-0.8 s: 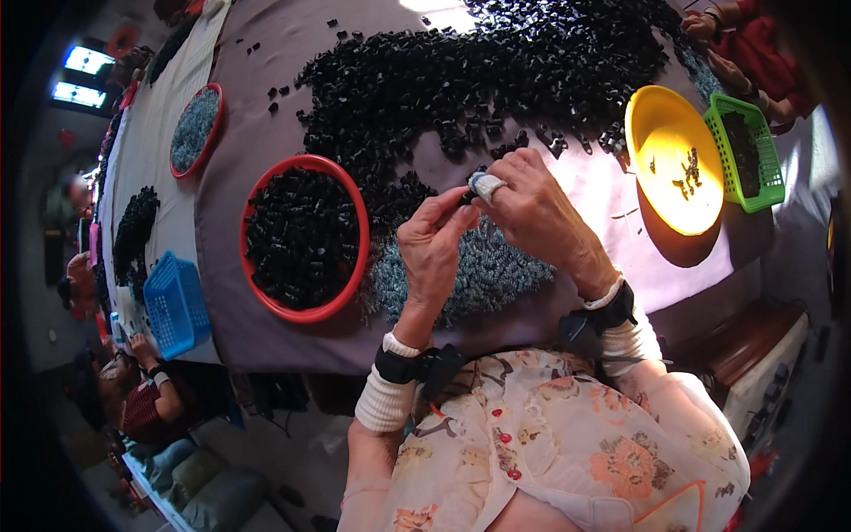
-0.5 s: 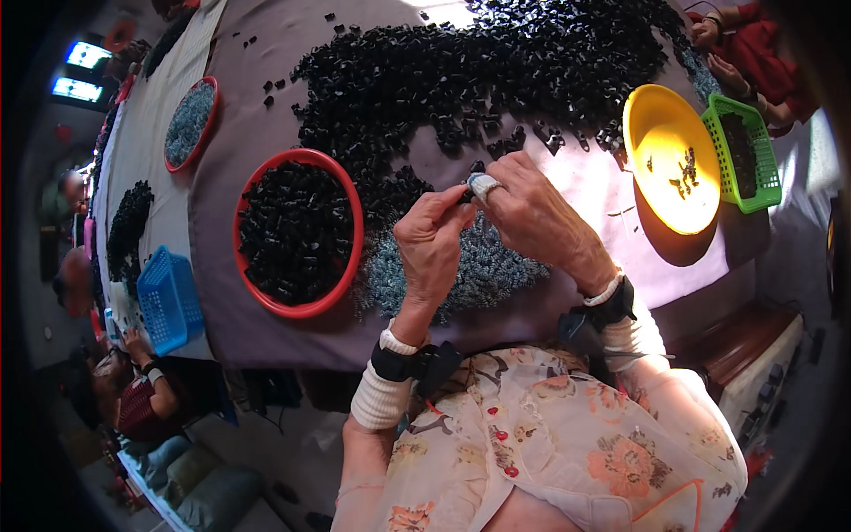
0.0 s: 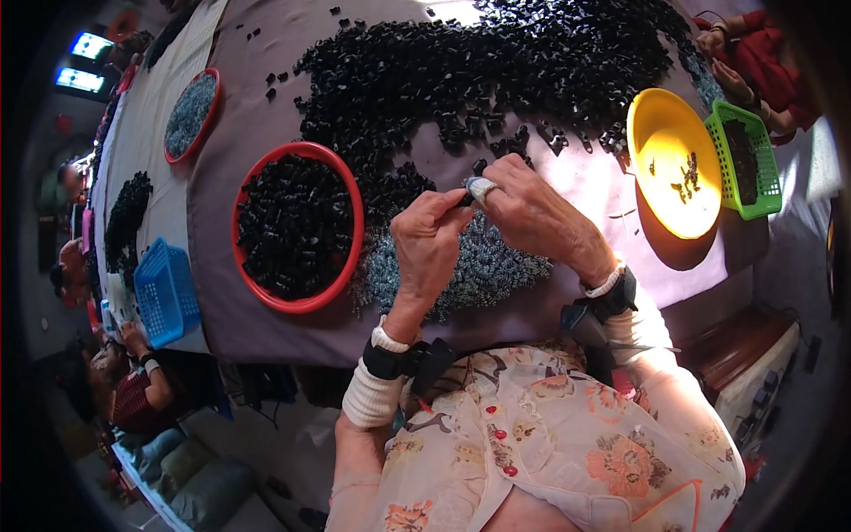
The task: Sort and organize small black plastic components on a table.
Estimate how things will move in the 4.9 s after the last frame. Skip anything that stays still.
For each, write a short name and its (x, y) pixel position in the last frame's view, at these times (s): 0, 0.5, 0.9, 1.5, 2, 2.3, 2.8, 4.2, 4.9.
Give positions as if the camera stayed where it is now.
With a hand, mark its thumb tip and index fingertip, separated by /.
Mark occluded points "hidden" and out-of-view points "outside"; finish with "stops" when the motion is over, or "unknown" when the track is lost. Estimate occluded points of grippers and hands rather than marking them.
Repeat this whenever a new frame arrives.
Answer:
small black plastic clip: hidden hidden hidden hidden (474, 170) (483, 166) (473, 188) (459, 190) (460, 201)
left hand: (460, 212)/(462, 192) (460, 205)/(462, 192) (452, 196)/(472, 199) (466, 202)/(486, 213) (320, 193)/(342, 184) (340, 193)/(359, 185) (453, 188)/(463, 186) (446, 197)/(454, 183) (455, 208)/(461, 192)
right hand: (494, 205)/(488, 204) (487, 209)/(484, 200) (473, 215)/(485, 197) (474, 218)/(490, 205) (496, 163)/(510, 149) (500, 166)/(502, 160) (478, 196)/(483, 184) (469, 184)/(464, 176) (477, 207)/(472, 193)

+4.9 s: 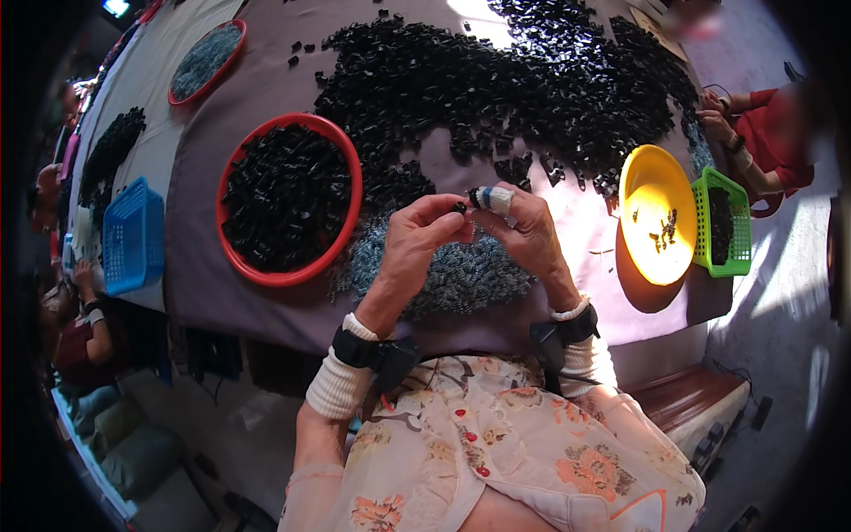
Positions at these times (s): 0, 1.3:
left hand: (455, 213)/(462, 200) (455, 197)/(461, 183)
right hand: (476, 217)/(474, 202) (475, 197)/(472, 187)

